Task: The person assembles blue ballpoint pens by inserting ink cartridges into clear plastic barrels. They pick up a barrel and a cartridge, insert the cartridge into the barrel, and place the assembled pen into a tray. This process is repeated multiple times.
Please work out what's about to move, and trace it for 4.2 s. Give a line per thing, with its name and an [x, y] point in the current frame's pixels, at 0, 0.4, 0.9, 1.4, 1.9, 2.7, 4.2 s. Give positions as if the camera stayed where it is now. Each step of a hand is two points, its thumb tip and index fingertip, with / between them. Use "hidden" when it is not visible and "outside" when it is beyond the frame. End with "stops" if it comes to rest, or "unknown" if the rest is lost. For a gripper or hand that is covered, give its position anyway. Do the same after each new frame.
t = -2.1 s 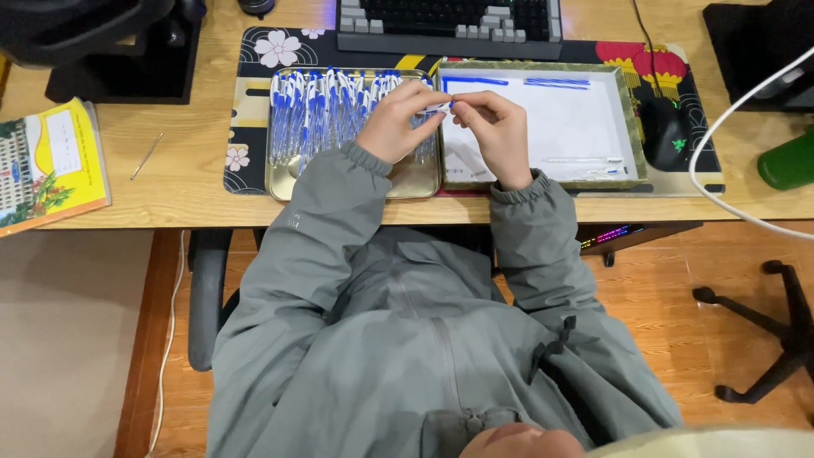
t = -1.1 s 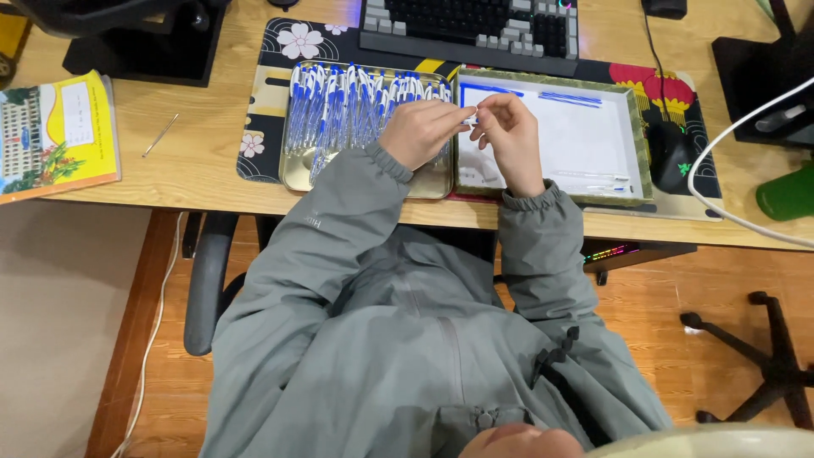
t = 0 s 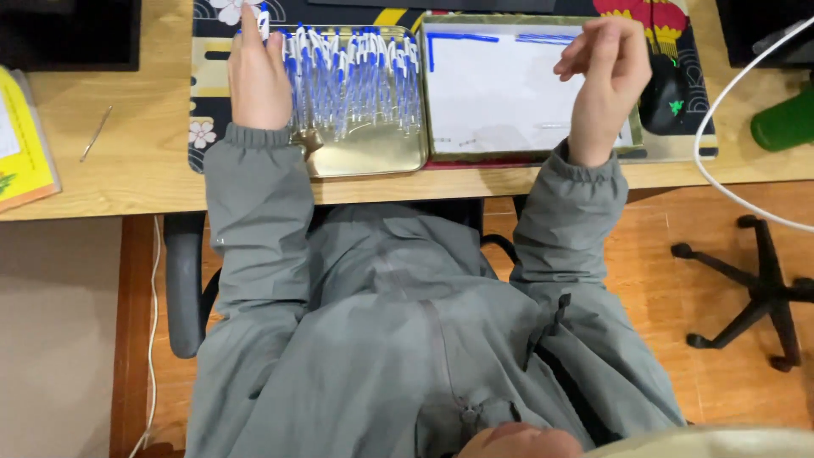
clear pen barrel: hidden hidden hidden hidden hidden [388, 96] [391, 115]
small metal spring: [468, 142] [468, 142] [468, 142] [468, 142] [468, 142] [472, 143] [424, 100]
left hand: [272, 34]/[241, 4] [318, 68]/[297, 35] [353, 82]/[360, 64] [352, 80]/[361, 66] [351, 84]/[360, 68] [389, 66]/[402, 74] [425, 106]/[423, 101]
right hand: [612, 28]/[588, 32] [526, 130]/[525, 119] [542, 48]/[548, 41] [555, 59]/[563, 62] [555, 116]/[552, 117] [470, 149]/[474, 130] [429, 98]/[429, 91]

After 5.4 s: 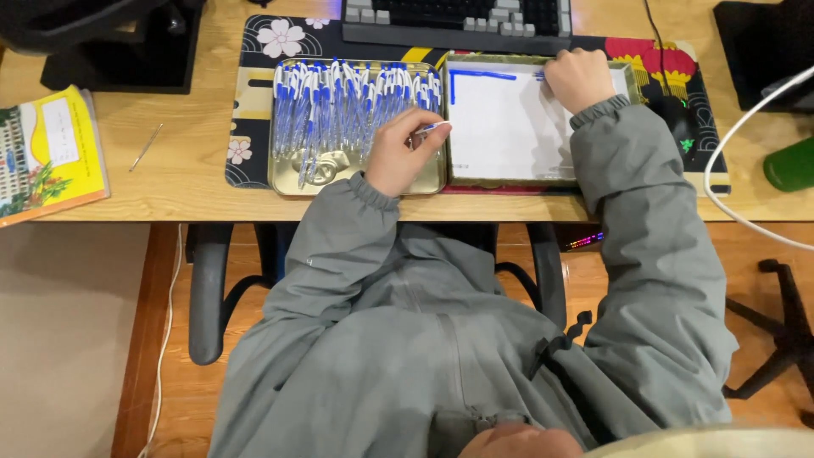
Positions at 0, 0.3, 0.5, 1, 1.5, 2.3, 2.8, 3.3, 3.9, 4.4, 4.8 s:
clear pen barrel: [420, 132] [420, 134] [416, 137] [420, 140] [417, 140] [401, 127] [406, 124] [414, 135] [414, 141] stops
blue ink cartridge: hidden [551, 49] [512, 68] [484, 106] [481, 107] [405, 123] [410, 120] [419, 133] [421, 138] [418, 137] hidden
blue pen plunger: [467, 73] [467, 73] [467, 73] [467, 73] [467, 73] [467, 73] [469, 77] [462, 129] [460, 121] [446, 127] [445, 123]
left hand: [445, 130]/[444, 128] [443, 132]/[441, 131] [440, 132]/[444, 125] [444, 133]/[453, 118] [444, 133]/[448, 123] [420, 115]/[428, 108] [425, 115]/[424, 103] [439, 127]/[442, 116] [444, 134]/[446, 126] [438, 131]/[442, 117] [439, 134]/[445, 119]
right hand: [554, 82]/[560, 88] [557, 66]/[560, 50] [520, 88]/[503, 80] [465, 120]/[457, 109] [452, 119]/[453, 113] [461, 80]/[458, 81] [484, 76]/[473, 69] [459, 133]/[454, 127] [450, 127]/[448, 120] [458, 122]/[453, 106] [446, 130]/[445, 123]

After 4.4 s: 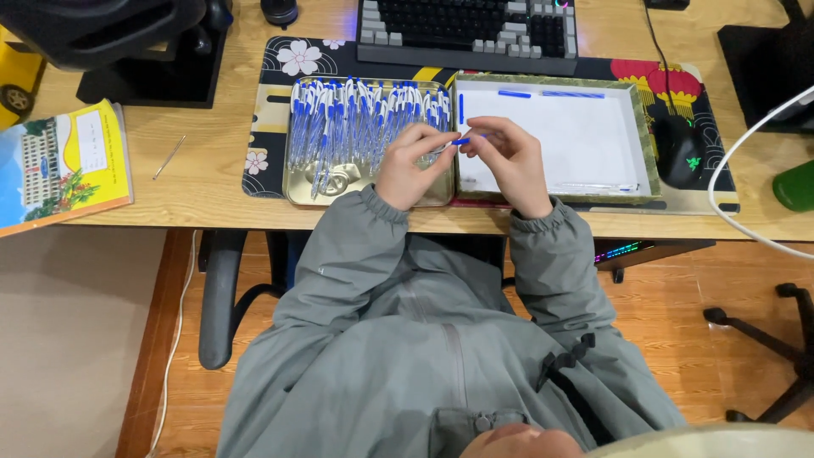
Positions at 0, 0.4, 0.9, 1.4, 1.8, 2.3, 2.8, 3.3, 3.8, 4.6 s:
clear pen barrel: [429, 155] [432, 157] [430, 143] [432, 149] [418, 147] [409, 136] [410, 127] [397, 134] [393, 134] [401, 132]
blue ink cartridge: [434, 151] hidden hidden hidden hidden [414, 136] [415, 127] [402, 135] [397, 135] [406, 134]
blue pen plunger: [462, 142] [461, 139] [456, 128] [450, 131] [445, 133] [439, 136] [452, 131] [438, 139] [432, 139] [443, 147]
white pen cap with clip: hidden hidden hidden hidden [449, 136] [459, 138] [468, 134] [458, 144] [452, 142] [454, 150]
left hand: [454, 147]/[457, 133] [454, 150]/[460, 135] [448, 140]/[449, 124] [449, 146]/[456, 126] [448, 146]/[451, 128] [455, 146]/[440, 112] [446, 134]/[442, 119] [443, 147]/[447, 129] [438, 144]/[444, 140] [441, 142]/[445, 132]
right hand: [473, 138]/[469, 123] [462, 146]/[460, 138] [472, 140]/[462, 122] [469, 150]/[456, 135] [492, 132]/[476, 122] [469, 139]/[468, 132] [477, 134]/[480, 129] [469, 145]/[468, 139] [464, 144]/[462, 140] [452, 156]/[449, 141]

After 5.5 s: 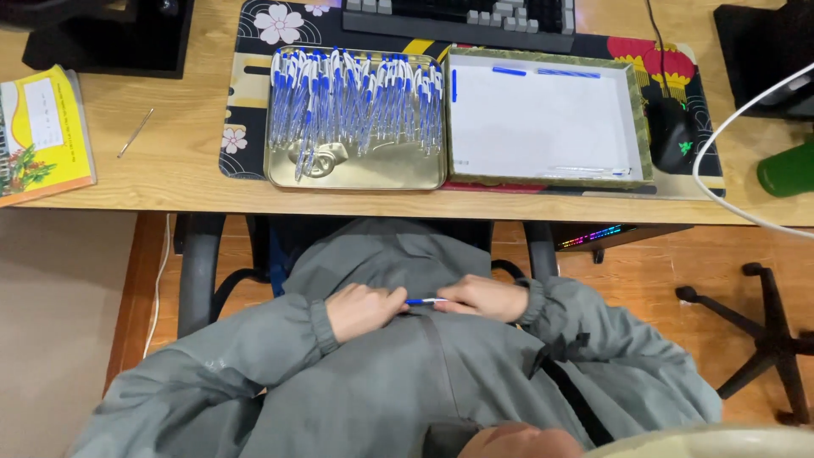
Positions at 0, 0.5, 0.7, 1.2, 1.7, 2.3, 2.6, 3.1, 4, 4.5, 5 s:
clear pen barrel: [382, 303] [410, 211] [423, 190] [444, 168] [460, 177] [455, 174] [458, 176] [457, 182] [457, 182] [476, 184] [493, 191]
blue ink cartridge: hidden hidden [425, 184] [440, 158] [454, 166] [449, 155] [451, 157] [403, 132] [416, 129] [509, 103] [605, 93]
blue pen plunger: [416, 302] [432, 192] [430, 136] [423, 118] [436, 129] [433, 127] [436, 129] [361, 97] [388, 98] [466, 183] [479, 199]
white pen cap with clip: [435, 300] [482, 215] hidden hidden hidden hidden hidden hidden hidden hidden hidden
left hand: [408, 311]/[393, 304] [428, 199]/[441, 194] [430, 140]/[452, 139] [419, 110]/[436, 98] [445, 131]/[451, 123] [443, 123]/[445, 115] [448, 129]/[451, 123] [356, 93]/[368, 89] [389, 97]/[394, 90] [484, 179]/[491, 178] [490, 204]/[489, 200]
right hand: [438, 305]/[453, 310] [479, 216]/[467, 215] [452, 173]/[444, 164] [441, 152]/[435, 137] [453, 153]/[439, 166] [448, 155]/[445, 176] [450, 156]/[452, 183] [435, 163]/[444, 188] [442, 158]/[432, 175] [508, 127]/[481, 137] [594, 112]/[572, 94]

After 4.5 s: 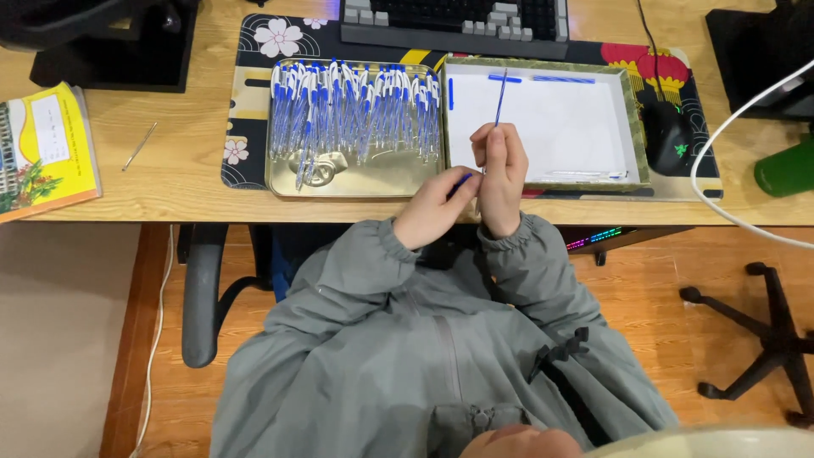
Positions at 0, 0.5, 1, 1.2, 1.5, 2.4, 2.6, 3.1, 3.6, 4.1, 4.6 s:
clear pen barrel: [471, 186] [488, 192] [427, 133] [427, 127] [431, 135] [429, 144] [430, 145] [420, 143] [416, 142] [418, 146] [414, 141]
blue ink cartridge: [500, 104] [594, 93] [528, 98] [525, 106] [527, 104] [505, 112] [485, 116] [437, 128] [429, 132] stops
blue pen plunger: [460, 184] [474, 201] [418, 143] [417, 141] [409, 148] [411, 154] [413, 155] [416, 155] [471, 132] [491, 117] [487, 117]
left hand: [478, 180]/[486, 179] [484, 205]/[484, 201] [432, 142]/[432, 130] [424, 136]/[437, 110] [430, 144]/[438, 127] [434, 150]/[443, 134] [434, 150]/[444, 135] [432, 146]/[439, 125] [425, 141]/[433, 130] stops
right hand: [499, 128]/[474, 139] [584, 112]/[562, 95] [524, 108]/[515, 81] [523, 106]/[514, 94] [529, 99]/[518, 88] [509, 102]/[501, 96] [486, 110]/[480, 106] [436, 151]/[436, 134] [490, 128]/[495, 127] [518, 108]/[521, 105] [515, 110]/[519, 104]

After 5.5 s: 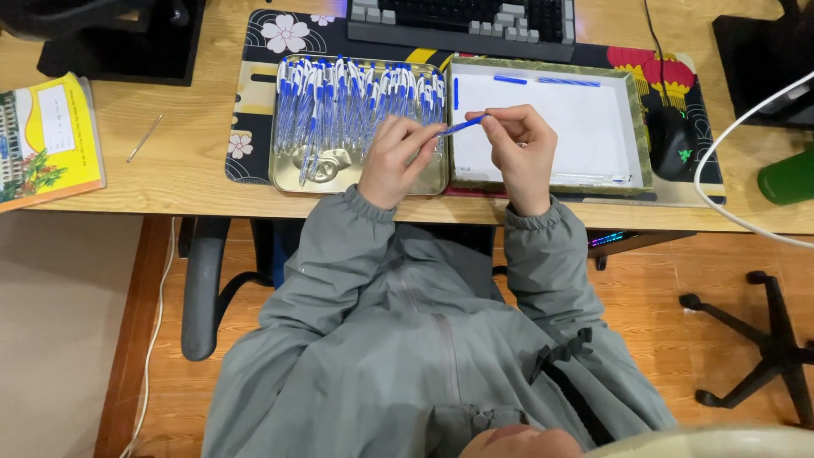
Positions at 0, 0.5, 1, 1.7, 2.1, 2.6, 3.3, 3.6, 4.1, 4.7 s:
clear pen barrel: [417, 141] [414, 136] [408, 134] [407, 136] [409, 133] [414, 143] [409, 144] [344, 106] hidden hidden
blue pen plunger: [467, 123] [457, 126] [454, 125] [456, 127] [453, 127] [451, 142] [441, 140] hidden hidden hidden
white pen cap with clip: hidden hidden [496, 126] [483, 125] [481, 127] [465, 142] [455, 139] hidden hidden hidden
left hand: [433, 142]/[442, 127] [427, 134]/[440, 121] [429, 134]/[436, 121] [431, 136]/[429, 130] [432, 134]/[435, 124] [444, 147]/[448, 134] [431, 147]/[441, 131] [367, 108]/[355, 103] [377, 110]/[371, 106] [376, 113]/[375, 114]
right hand: [485, 116]/[488, 113] [475, 124]/[481, 118] [487, 133]/[486, 98] [483, 128]/[474, 113] [477, 131]/[472, 114] [463, 147]/[458, 135] [455, 148]/[451, 126] [497, 120]/[491, 104] [569, 109]/[564, 100] [567, 113]/[564, 97]

